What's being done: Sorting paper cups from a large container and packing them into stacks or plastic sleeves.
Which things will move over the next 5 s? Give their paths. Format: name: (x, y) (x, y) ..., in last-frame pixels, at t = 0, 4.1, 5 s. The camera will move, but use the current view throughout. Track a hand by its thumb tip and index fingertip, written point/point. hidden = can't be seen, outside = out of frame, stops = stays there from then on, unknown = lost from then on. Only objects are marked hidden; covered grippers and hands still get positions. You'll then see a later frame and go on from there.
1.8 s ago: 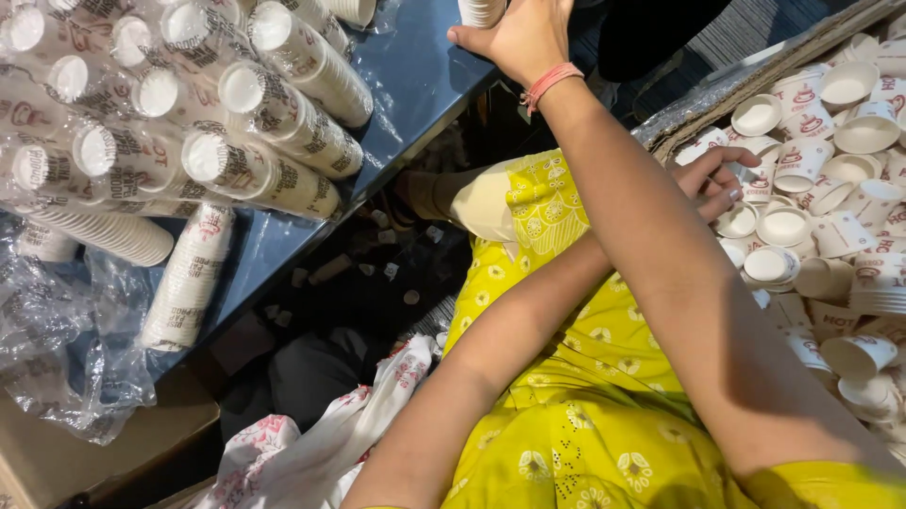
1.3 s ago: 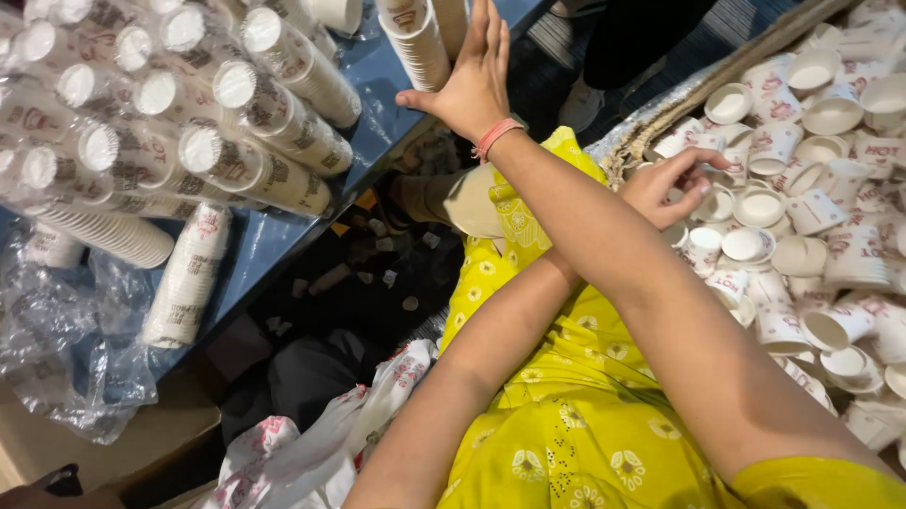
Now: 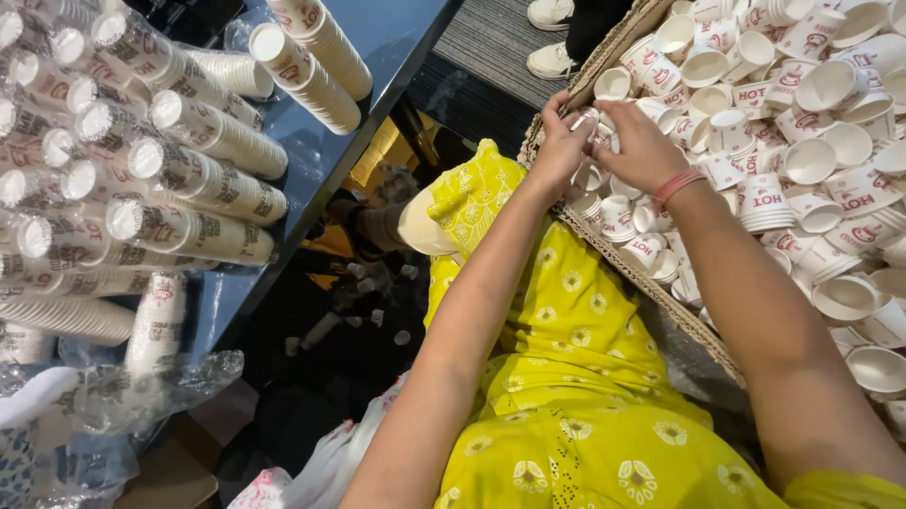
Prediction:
left hand: (593, 121)/(570, 92) (610, 149)/(608, 114) (610, 163)/(611, 138)
right hand: (594, 154)/(596, 107) (344, 87)/(294, 18) (719, 197)/(686, 168)

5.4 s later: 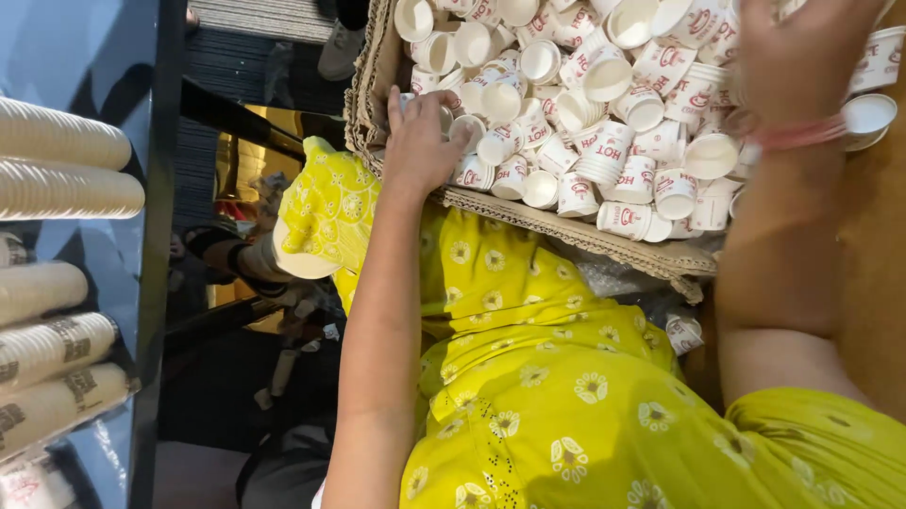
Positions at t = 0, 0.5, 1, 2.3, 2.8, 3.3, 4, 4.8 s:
left hand: (466, 130)/(448, 101) (466, 137)/(445, 111) (438, 133)/(420, 94) (426, 119)/(427, 99) (447, 110)/(434, 83) (439, 111)/(427, 82) (434, 108)/(426, 89) (438, 101)/(429, 86)
right hand: (727, 2)/outside (589, 61)/outside (478, 188)/(459, 125) (238, 104)/(213, 66) (140, 107)/(146, 97) (382, 38)/outside (519, 80)/(507, 36) outside

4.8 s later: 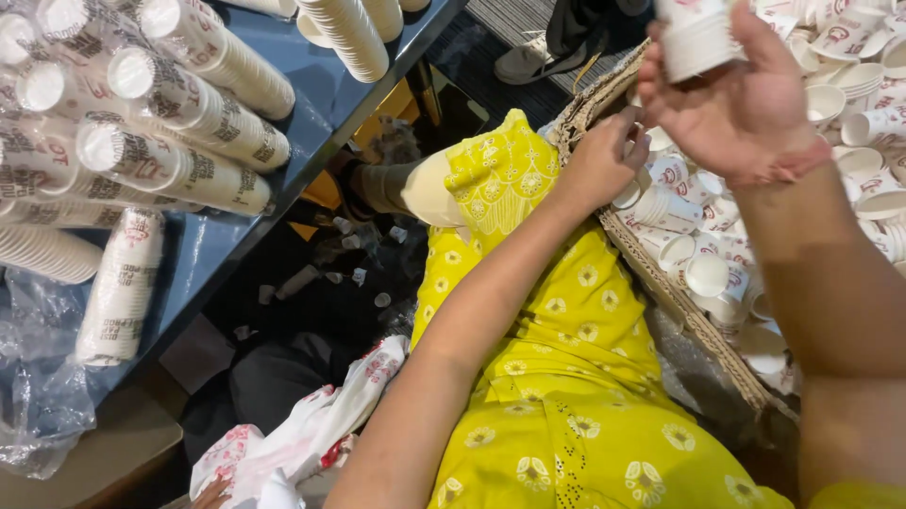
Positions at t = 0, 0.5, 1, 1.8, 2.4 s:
left hand: (646, 140)/(643, 124) (648, 159)/(648, 147) (652, 161)/(653, 147) (643, 154)/(639, 116) (635, 148)/(642, 138)

